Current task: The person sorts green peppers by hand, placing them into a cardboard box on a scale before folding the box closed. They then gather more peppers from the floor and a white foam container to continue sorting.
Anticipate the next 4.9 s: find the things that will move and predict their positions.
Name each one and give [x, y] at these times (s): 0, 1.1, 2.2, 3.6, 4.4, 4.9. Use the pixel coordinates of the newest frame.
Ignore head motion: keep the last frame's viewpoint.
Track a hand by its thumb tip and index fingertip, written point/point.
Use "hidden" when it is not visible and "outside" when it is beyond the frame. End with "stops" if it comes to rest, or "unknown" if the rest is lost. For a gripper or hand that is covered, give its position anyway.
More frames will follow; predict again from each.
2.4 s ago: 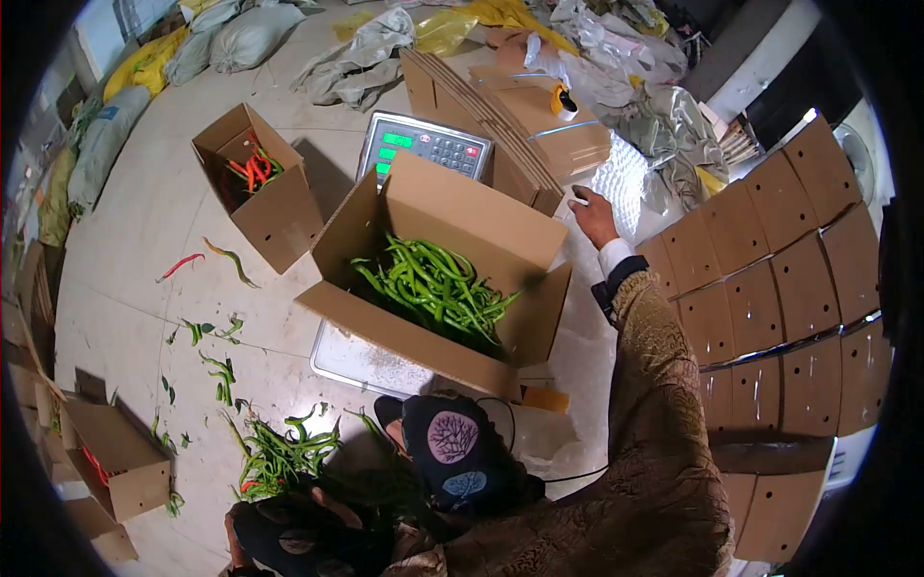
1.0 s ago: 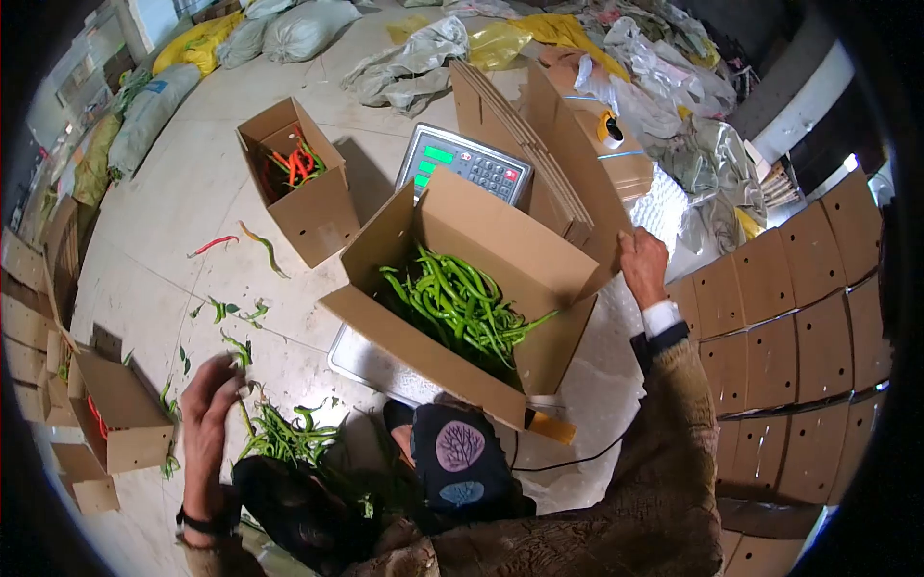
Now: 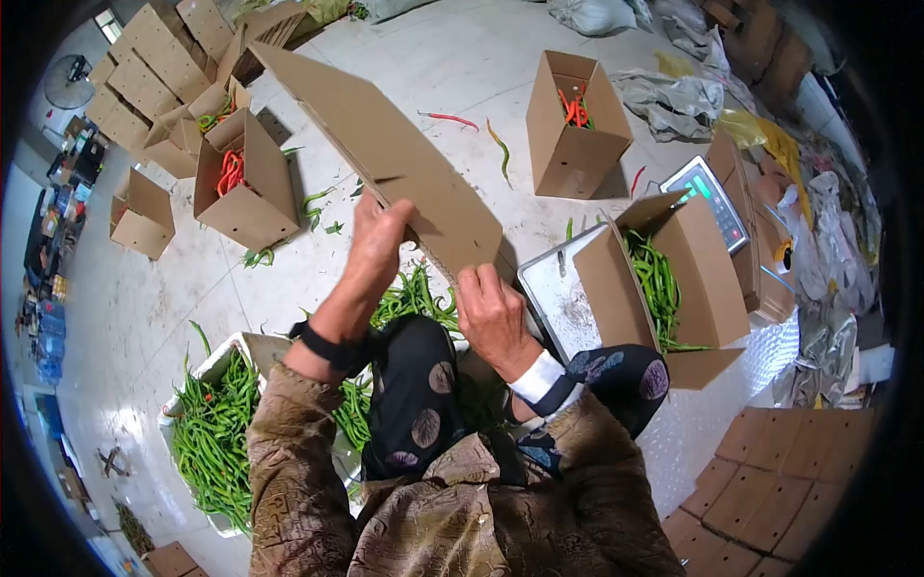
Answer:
flattened cardboard box: [393, 159] [407, 162] [363, 231] [410, 259] [346, 298] [281, 314]
left hand: [415, 201]/[411, 177] [364, 159]/[369, 158] [282, 257]/[273, 252] [377, 299]/[376, 290] [311, 318]/[304, 309] [230, 304]/[228, 294]
right hand: [469, 288]/[470, 280] [459, 216]/[457, 206] [536, 227]/[539, 202] [669, 407]/[661, 392] [575, 433]/[573, 422] [581, 439]/[574, 426]

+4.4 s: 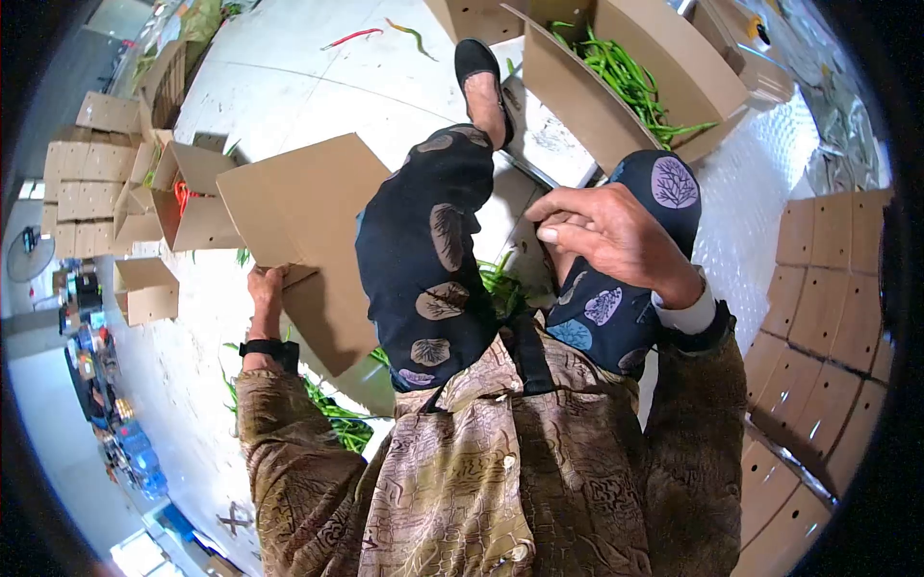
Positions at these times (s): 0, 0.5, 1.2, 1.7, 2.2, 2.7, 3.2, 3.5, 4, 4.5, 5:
flattened cardboard box: [310, 231] [257, 278] [321, 186] [246, 304] hidden hidden outside hidden hidden hidden hidden
large bunch of green peppers: [498, 288] [498, 288] [498, 288] [498, 288] [498, 288] [498, 288] [498, 288] [498, 288] [498, 288] [360, 312] [326, 285]
left hand: [283, 265]/[277, 262] [206, 291]/[203, 286] [277, 218]/[277, 221] [197, 336]/[207, 337] unknown
right hand: [550, 234]/[545, 223] [566, 242]/[555, 231] [472, 203]/[463, 193] [484, 214]/[468, 194] unknown

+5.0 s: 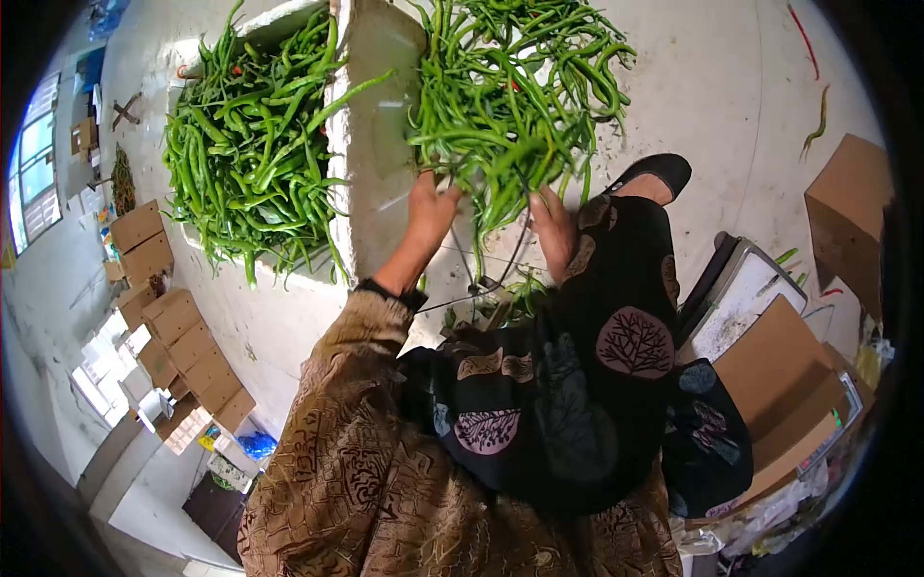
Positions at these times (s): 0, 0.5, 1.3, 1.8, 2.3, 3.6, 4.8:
large bunch of green peppers: [508, 108] [509, 104] [509, 104] [509, 104] [510, 108] [526, 65] [540, 100]
left hand: [451, 187]/[444, 165] [389, 259]/[397, 238] [412, 300]/[401, 276] [474, 275]/[437, 243] [485, 234]/[460, 206] outside [498, 68]/[503, 86]
right hand: [536, 199]/[536, 188] [511, 260]/[504, 243] [595, 368]/[596, 354] [595, 390]/[597, 378] [603, 385]/[603, 375] [518, 200]/[507, 230] [541, 144]/[521, 135]

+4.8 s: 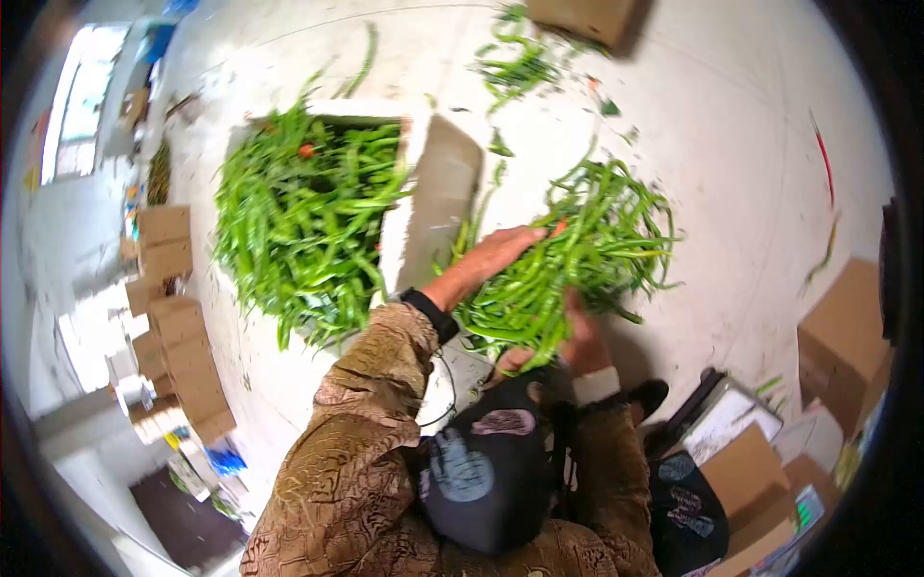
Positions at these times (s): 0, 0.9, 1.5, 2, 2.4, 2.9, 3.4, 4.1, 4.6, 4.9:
large bunch of green peppers: [570, 260] [223, 264] [235, 223] hidden hidden hidden hidden hidden hidden hidden
small bunch of green peppers: hidden [612, 216] [612, 216] [612, 216] [612, 216] [612, 216] [603, 195] [499, 179] hidden hidden
handful of green peppers and leaves: hidden hidden hidden hidden hidden hidden hidden hidden [512, 307] [523, 290]
left hand: [542, 232]/[541, 237] [207, 285]/[185, 247] [254, 237]/[222, 210] [242, 224]/[219, 200] [515, 134]/[500, 91] [522, 42]/[511, 19] [592, 119]/[577, 96] [506, 212]/[495, 176] [446, 340]/[437, 290] [479, 320]/[457, 278]
right hand: [562, 298]/[547, 283] [244, 241]/[269, 236] [415, 239]/[428, 222] [593, 335]/[592, 329] [633, 304]/[669, 293] [632, 291]/[688, 260] [627, 266]/[673, 238] [453, 274]/[485, 195] [611, 280]/[625, 263] [580, 308]/[606, 271]

